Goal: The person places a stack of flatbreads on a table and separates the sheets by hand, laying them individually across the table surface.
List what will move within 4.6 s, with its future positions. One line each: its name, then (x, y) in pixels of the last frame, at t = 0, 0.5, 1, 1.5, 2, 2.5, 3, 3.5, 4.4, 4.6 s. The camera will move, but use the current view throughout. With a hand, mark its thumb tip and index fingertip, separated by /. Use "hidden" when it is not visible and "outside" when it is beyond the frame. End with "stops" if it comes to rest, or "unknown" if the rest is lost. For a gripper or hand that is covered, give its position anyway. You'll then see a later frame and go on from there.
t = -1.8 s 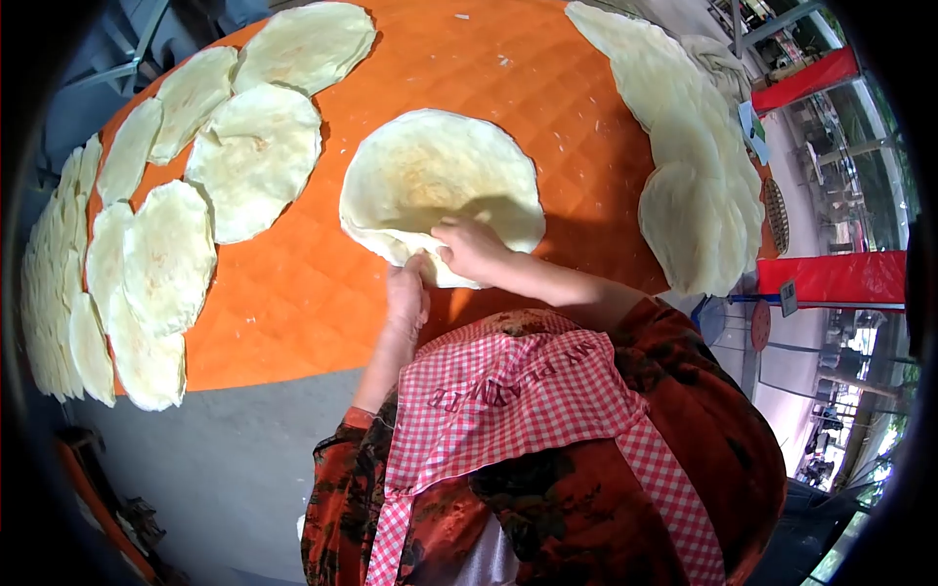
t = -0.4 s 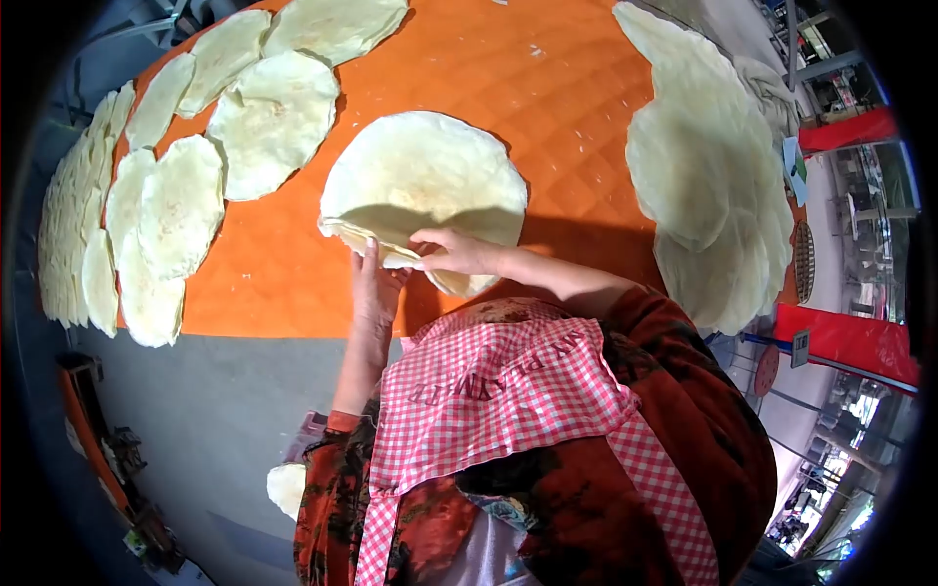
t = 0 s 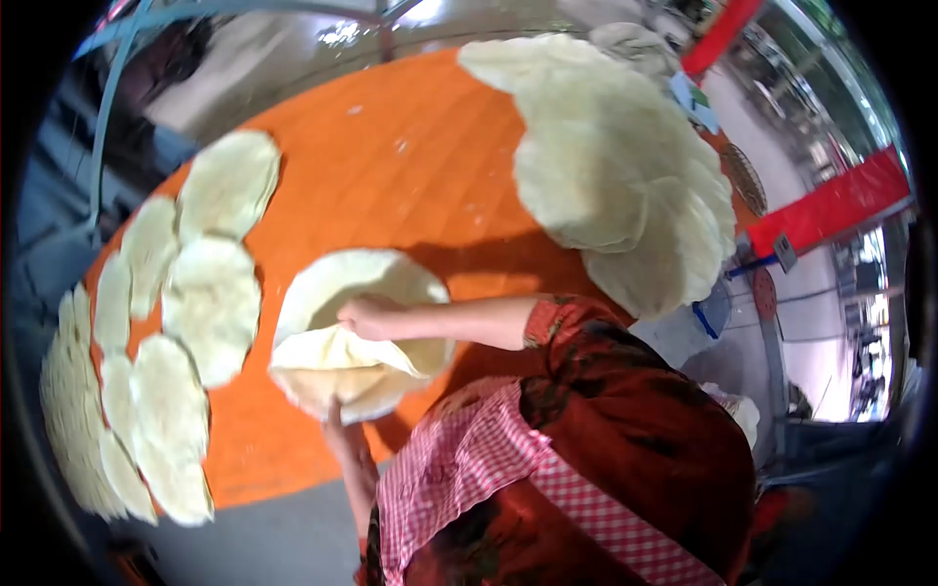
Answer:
round pale flatbread: (361, 308) (431, 88) (445, 67) (426, 79) stops
round pale flatbread: (344, 390) (348, 360) (351, 372) (358, 297) (498, 130) (502, 106) stops
round pale flatbread: (230, 183) (230, 183) (230, 183) (230, 183) (230, 183) (226, 190) (222, 164) (303, 323) (293, 329) (299, 322)
left hand: (335, 398)/(330, 386) (320, 414)/(330, 391) (343, 426)/(343, 412) (331, 308)/(325, 294) (342, 332)/(322, 330) (336, 330)/(316, 330) (327, 340)/(308, 338) (275, 399)/(294, 372) (266, 395)/(285, 377) (278, 385)/(291, 371)
right hand: (353, 311)/(355, 318) (482, 56)/(477, 54) (499, 35)/(500, 32) (387, 277)/(371, 264) (548, 106)/(561, 88) (256, 180)/(266, 178) (187, 144)/(189, 138) (321, 417)/(311, 384) (264, 416)/(267, 384) (269, 382)/(276, 364)

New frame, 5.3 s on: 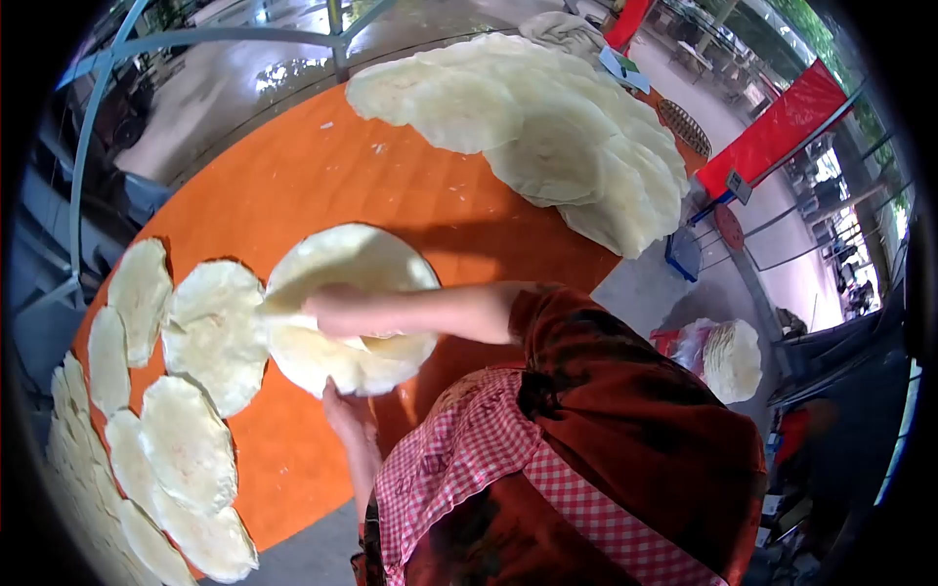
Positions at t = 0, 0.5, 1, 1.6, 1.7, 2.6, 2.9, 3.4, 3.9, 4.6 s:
round pale flatbread: (352, 286) (448, 159) (449, 154) (449, 154) (449, 154) (449, 154) (449, 154) (449, 154) hidden hidden
round pale flatbread: (344, 369) (351, 338) (343, 313) (336, 315) (338, 315) (506, 244) (539, 227) (573, 260) (573, 260) hidden
round pale flatbread: hidden hidden hidden hidden hidden (342, 393) (355, 388) (373, 351) (468, 193) (474, 216)
left hand: (326, 381)/(331, 365) (317, 435)/(327, 411) (309, 391)/(323, 364) (331, 391)/(320, 373) (348, 389)/(331, 375) (325, 459)/(325, 444) (343, 458)/(335, 438) (327, 403)/(318, 381) (297, 430)/(291, 428) (303, 426)/(290, 424)
right hand: (328, 313)/(321, 308) (515, 148)/(513, 143) (389, 392)/(348, 353) (385, 353)/(376, 348) (372, 356)/(370, 355) (574, 224)/(572, 218) (600, 204)/(602, 202) (431, 381)/(398, 349) (524, 175)/(533, 150) (195, 285)/(187, 277)

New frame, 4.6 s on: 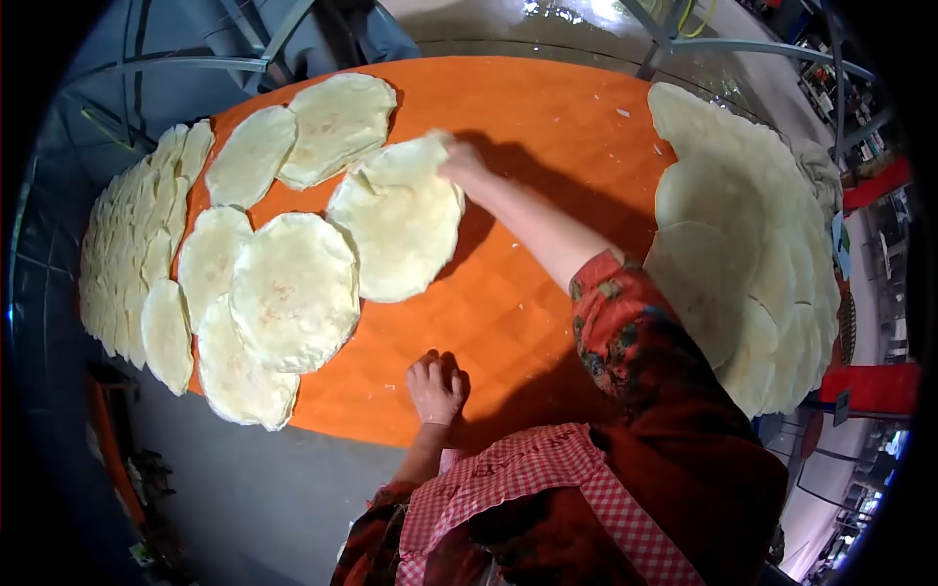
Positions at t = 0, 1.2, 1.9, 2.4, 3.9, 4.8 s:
round pale flatbread: (397, 217) (421, 307) (508, 233) (604, 221) (617, 100) (617, 100)
round pale flatbread: hidden (433, 365) (401, 311) (398, 318) (487, 206) (654, 160)
left hand: (452, 373)/(442, 363) (357, 373)/(380, 356) (351, 366)/(358, 358) (351, 377)/(344, 356) (543, 269)/(521, 225) (414, 317)/(405, 302)
right hand: (437, 172)/(430, 156) (390, 368)/(399, 347) (568, 266)/(564, 261) (688, 213)/(686, 194) (587, 204)/(587, 204) (372, 127)/(386, 125)

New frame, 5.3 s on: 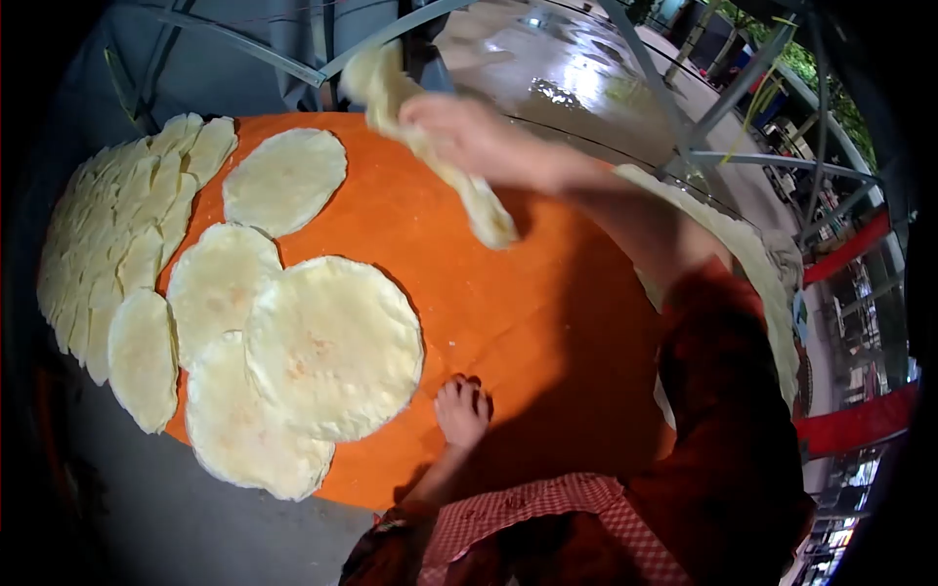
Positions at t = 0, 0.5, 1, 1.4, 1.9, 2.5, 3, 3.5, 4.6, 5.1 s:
round pale flatbread: (428, 146) (492, 381) (497, 391) (500, 387) (506, 379) (583, 377) (663, 414) (675, 459) stops
round pale flatbread: hidden hidden hidden hidden (505, 471) (464, 438) (479, 431) (488, 443) (464, 477) (464, 477)
left hand: (478, 393)/(473, 380) (417, 411)/(450, 397) (418, 418)/(459, 404) (470, 434)/(464, 407) (488, 448)/(472, 414) (363, 443)/(357, 421) (363, 489)/(369, 462) (395, 485)/(398, 473) (428, 506)/(415, 480) (435, 507)/(420, 483)
right hand: (440, 147)/(419, 129) (475, 462)/(471, 426) (477, 447)/(475, 421) (493, 441)/(483, 416) (501, 422)/(504, 425) (622, 366)/(619, 366) (695, 400)/(693, 392) (642, 437)/(643, 428) (433, 486)/(437, 487) (461, 508)/(451, 487)

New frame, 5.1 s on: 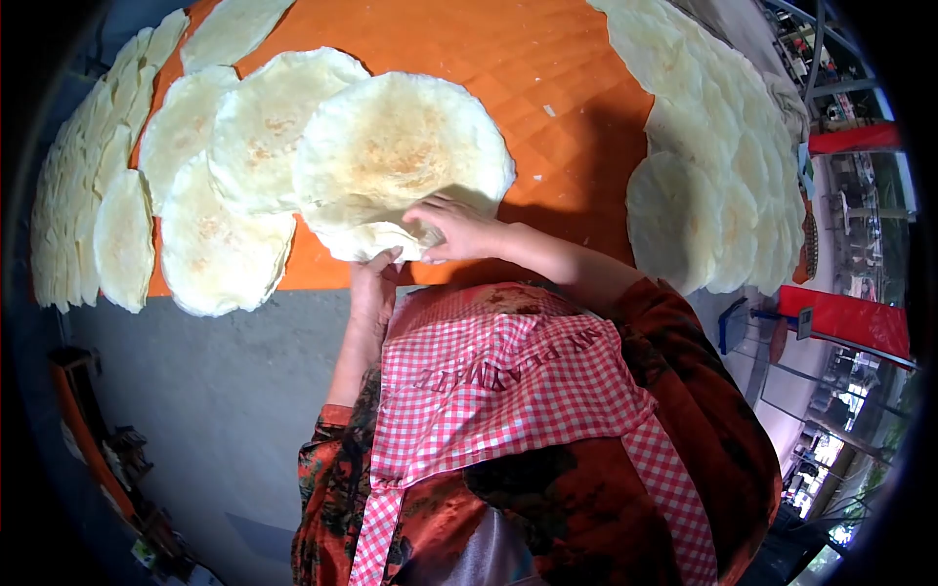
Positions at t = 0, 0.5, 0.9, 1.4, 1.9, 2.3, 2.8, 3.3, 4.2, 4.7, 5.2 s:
round pale flatbread: (405, 161) (404, 160) (404, 160) (503, 148) (527, 115) (549, 98) (640, 81) (651, 122) stops
round pale flatbread: hidden hidden hidden (420, 245) (392, 246) (361, 226) (357, 228) (392, 205) (383, 155) (439, 131) (444, 133)
left hand: (395, 251)/(378, 227) (396, 237)/(382, 223) (398, 236)/(379, 220) (356, 261)/(349, 242) (339, 237)/(322, 226) (312, 272)/(322, 259) (313, 296)/(321, 277) (370, 278)/(364, 252) (340, 187)/(357, 176) (364, 197)/(406, 171) (408, 197)/(424, 180)
right hand: (425, 250)/(410, 220) (433, 237)/(429, 225) (404, 220)/(404, 221) (564, 91)/(556, 88) (569, 23)/(551, 19) (634, 107)/(634, 106) (727, 96)/(728, 100) (449, 272)/(422, 223) (435, 200)/(404, 169) (447, 233)/(421, 186) (461, 192)/(446, 183)

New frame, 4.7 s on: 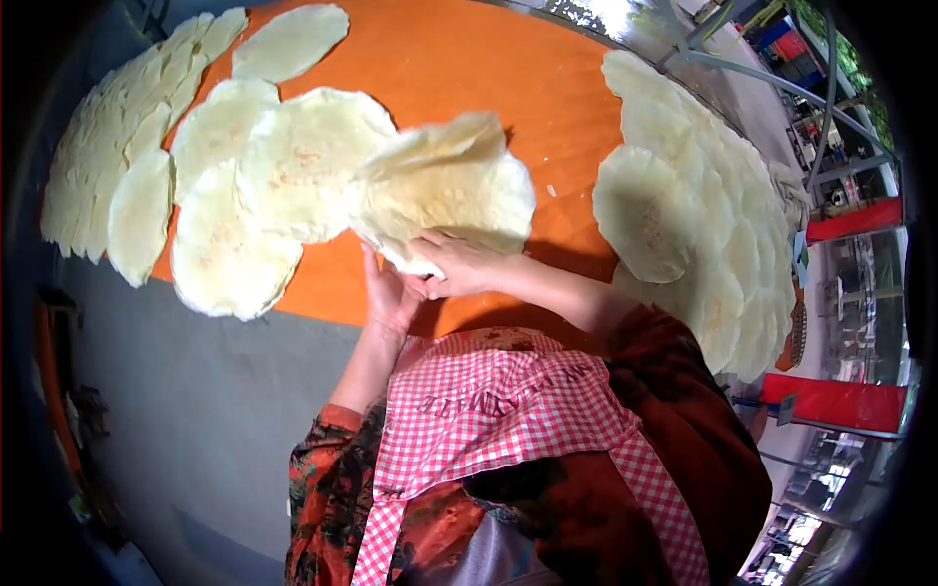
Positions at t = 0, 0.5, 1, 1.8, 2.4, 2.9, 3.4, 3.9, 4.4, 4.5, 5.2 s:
round pale flatbread: (444, 193) (449, 196) (449, 191) (520, 50) (584, 58) stops
round pale flatbread: hidden hidden (442, 265) (414, 229) (442, 203) (552, 85) (609, 118) stops
stack of pale flatbreads: (311, 161) (311, 161) (311, 161) (311, 161) (311, 161) (311, 161) (311, 161) (309, 150) (354, 164) (376, 187) (384, 185)
left hand: (363, 240)/(404, 225) (400, 248)/(418, 236) (411, 255)/(405, 246) (357, 278)/(356, 264) (394, 257)/(392, 249) (399, 243)/(394, 233) (414, 258)/(404, 245) (383, 256)/(382, 251) (272, 182)/(308, 166) (293, 193)/(328, 180) (302, 207)/(338, 200)
right hand: (429, 286)/(414, 241) (449, 253)/(438, 242) (458, 211)/(460, 219) (608, 24)/(607, 26) (491, 182)/(482, 179) (638, 86)/(632, 76) (462, 156)/(461, 155) (344, 107)/(339, 102) (440, 185)/(427, 171) (426, 223)/(416, 201) (346, 220)/(348, 220)

